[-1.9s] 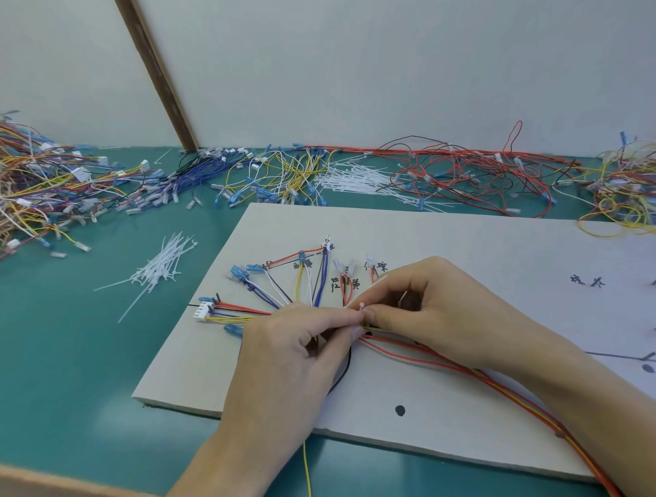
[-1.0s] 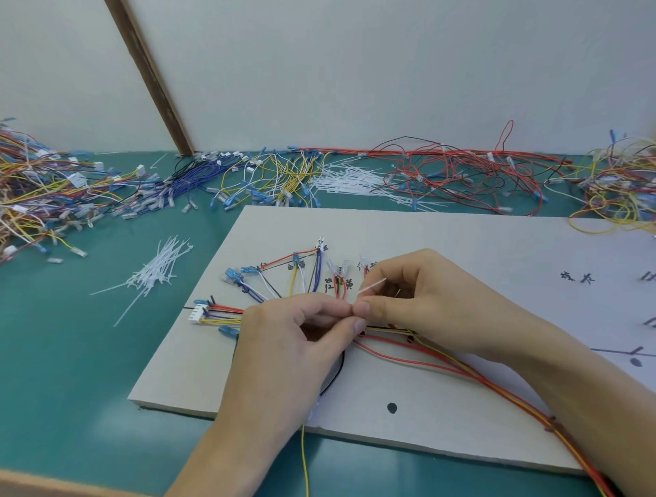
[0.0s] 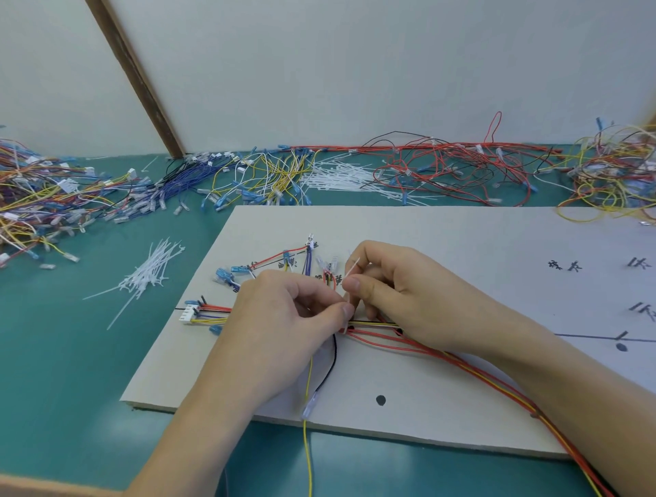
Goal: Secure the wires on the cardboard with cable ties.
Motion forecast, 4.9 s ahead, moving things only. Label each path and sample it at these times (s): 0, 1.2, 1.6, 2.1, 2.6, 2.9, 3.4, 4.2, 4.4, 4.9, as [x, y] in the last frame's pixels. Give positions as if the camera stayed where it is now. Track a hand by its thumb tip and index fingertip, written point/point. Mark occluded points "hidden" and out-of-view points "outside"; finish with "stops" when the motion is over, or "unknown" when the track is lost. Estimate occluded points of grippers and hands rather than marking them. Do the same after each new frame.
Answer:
white cable tie: hidden hidden hidden hidden hidden hidden hidden hidden [331, 162] [428, 192]
left hand: [351, 303]/[351, 303] [351, 318]/[354, 317] [349, 319]/[346, 329] [352, 318]/[344, 328] [342, 229]/[336, 237] [312, 180]/[320, 176] [321, 184]/[321, 186] [325, 183]/[324, 188] [321, 162]/[322, 166] [398, 205]/[410, 199]
right hand: [348, 280]/[352, 289] [351, 265]/[352, 275] [354, 268]/[358, 278] [354, 267]/[360, 278] [370, 246]/[367, 261] [389, 228]/[383, 237] [408, 207]/[403, 217] [410, 206]/[407, 216] [413, 205]/[411, 215] [414, 191]/[402, 197]

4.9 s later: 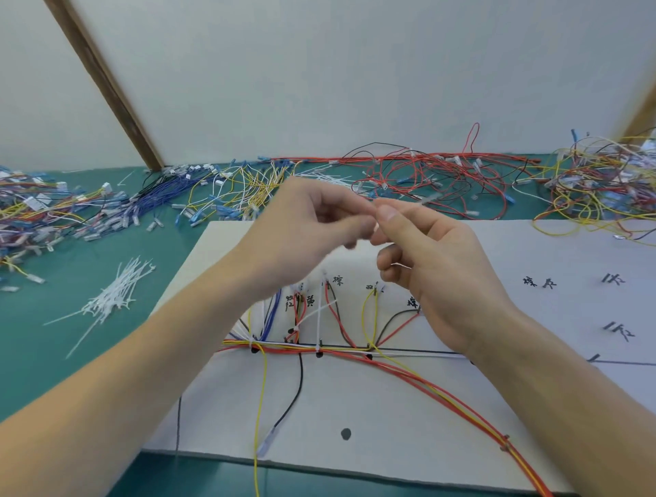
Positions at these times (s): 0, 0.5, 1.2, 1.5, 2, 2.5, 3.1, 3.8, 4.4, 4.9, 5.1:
white cable tie: [395, 212] [401, 220] [369, 248] [377, 281] [378, 278] [376, 296] [370, 302] [366, 309] [360, 331] stops
left hand: [366, 224]/[377, 219] [347, 253]/[346, 227] [355, 229]/[360, 210] [370, 346]/[384, 344] [360, 346]/[373, 349] [360, 354]/[369, 343] [362, 357]/[370, 320] [355, 365]/[364, 343] [345, 355]/[352, 354] [366, 395]/[365, 381] [374, 400]/[368, 376]
right hand: [380, 211]/[369, 217] [387, 218]/[364, 218] [366, 236]/[363, 240] [375, 238]/[373, 250] [382, 242]/[378, 252] [376, 266]/[378, 268] [370, 265]/[375, 272] [364, 279]/[372, 285] [355, 311]/[362, 314] [356, 332]/[362, 333] [356, 334]/[362, 335]

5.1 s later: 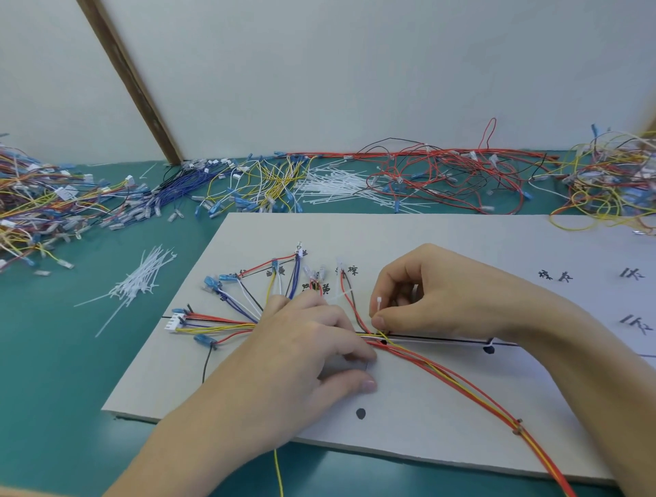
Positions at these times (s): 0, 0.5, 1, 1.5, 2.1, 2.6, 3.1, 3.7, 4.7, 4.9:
left hand: [390, 380]/[383, 359] [405, 377]/[376, 365] [406, 369]/[378, 360] [394, 336]/[377, 340] [381, 320]/[368, 311] [384, 325]/[367, 318] [384, 333]/[379, 328] [381, 335]/[391, 326] [377, 328]/[380, 308] [377, 326]/[378, 310]
right hand: [371, 319]/[378, 320] [374, 329]/[373, 326] [373, 332]/[370, 326] [375, 323]/[367, 323] [378, 311]/[369, 316] [377, 309]/[376, 320] [379, 312]/[378, 323] [384, 305]/[374, 314] [386, 304]/[379, 303] [385, 307]/[377, 309]

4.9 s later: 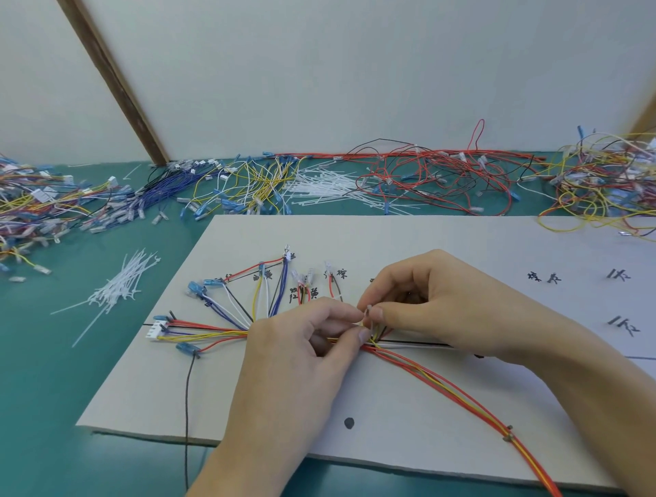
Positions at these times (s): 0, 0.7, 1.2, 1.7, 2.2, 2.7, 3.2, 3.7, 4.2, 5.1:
left hand: [366, 332]/[366, 315] [365, 331]/[369, 317] [363, 332]/[364, 317] [368, 328]/[372, 321] [380, 325]/[377, 336] [384, 320]/[370, 329] [371, 318]/[376, 323] [373, 315]/[375, 324] [373, 308]/[372, 319] [371, 336]/[365, 339]
right hand: [374, 312]/[365, 314] [372, 315]/[363, 317] [369, 318]/[363, 322] [371, 306]/[371, 319] [371, 310]/[370, 320] [371, 307]/[373, 321] [368, 297]/[368, 311] [371, 304]/[369, 311] [372, 299]/[372, 309] [372, 285]/[371, 294]

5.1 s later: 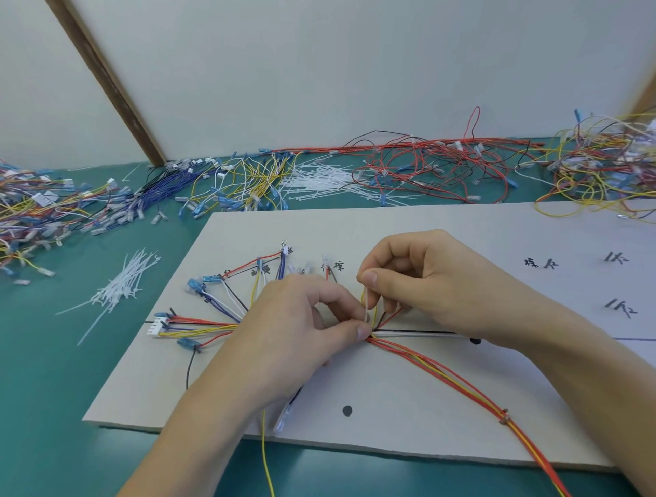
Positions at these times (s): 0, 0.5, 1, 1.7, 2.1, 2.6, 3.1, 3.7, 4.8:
yellow and black wire pair: [263, 430] [263, 430] [263, 430] [263, 430] [263, 430] [263, 430] [263, 430] [286, 420] [262, 399]
left hand: [368, 325]/[362, 328] [365, 326]/[358, 332] [365, 330]/[360, 337] [368, 328]/[363, 335] [365, 322]/[363, 325] [364, 329]/[360, 331] [175, 459]/[232, 423] [275, 431]/[296, 440] [249, 389]/[270, 393]
right hand: [367, 275]/[367, 284] [368, 278]/[372, 291] [366, 275]/[370, 289] [367, 275]/[370, 288] [359, 280]/[357, 283] [356, 289]/[364, 306] [363, 259]/[356, 255] [373, 185]/[359, 189] [331, 106]/[315, 103]

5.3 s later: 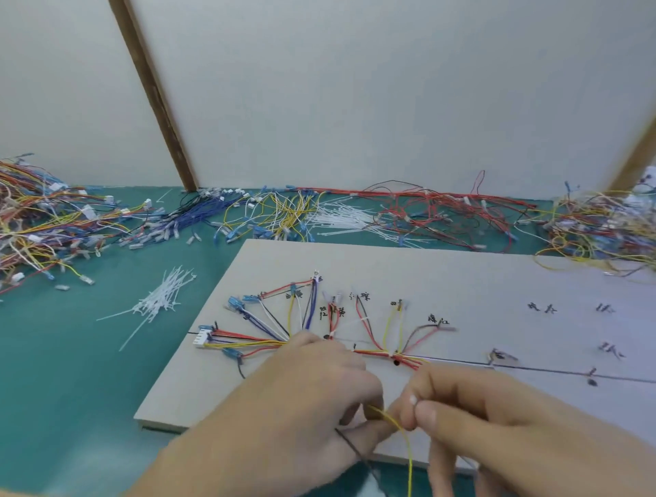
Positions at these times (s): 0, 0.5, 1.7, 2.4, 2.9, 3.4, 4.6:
white cable tie: [412, 402] [383, 447] outside [550, 350] [419, 345] [416, 345] [399, 419]
yellow and black wire pair: [381, 413] [386, 410] [374, 462] [414, 418] [404, 390] [403, 390] [393, 404]
left hand: [400, 427]/[366, 425] [391, 453]/[400, 405] [359, 493]/[382, 446] [391, 412]/[403, 402] [388, 388]/[392, 382] [389, 388]/[391, 381] [397, 416]/[398, 407]
right hand: [403, 391]/[402, 422] [385, 443]/[369, 461] outside [569, 338]/[514, 314] [426, 326]/[413, 332] [431, 336]/[411, 331] [395, 384]/[398, 381]

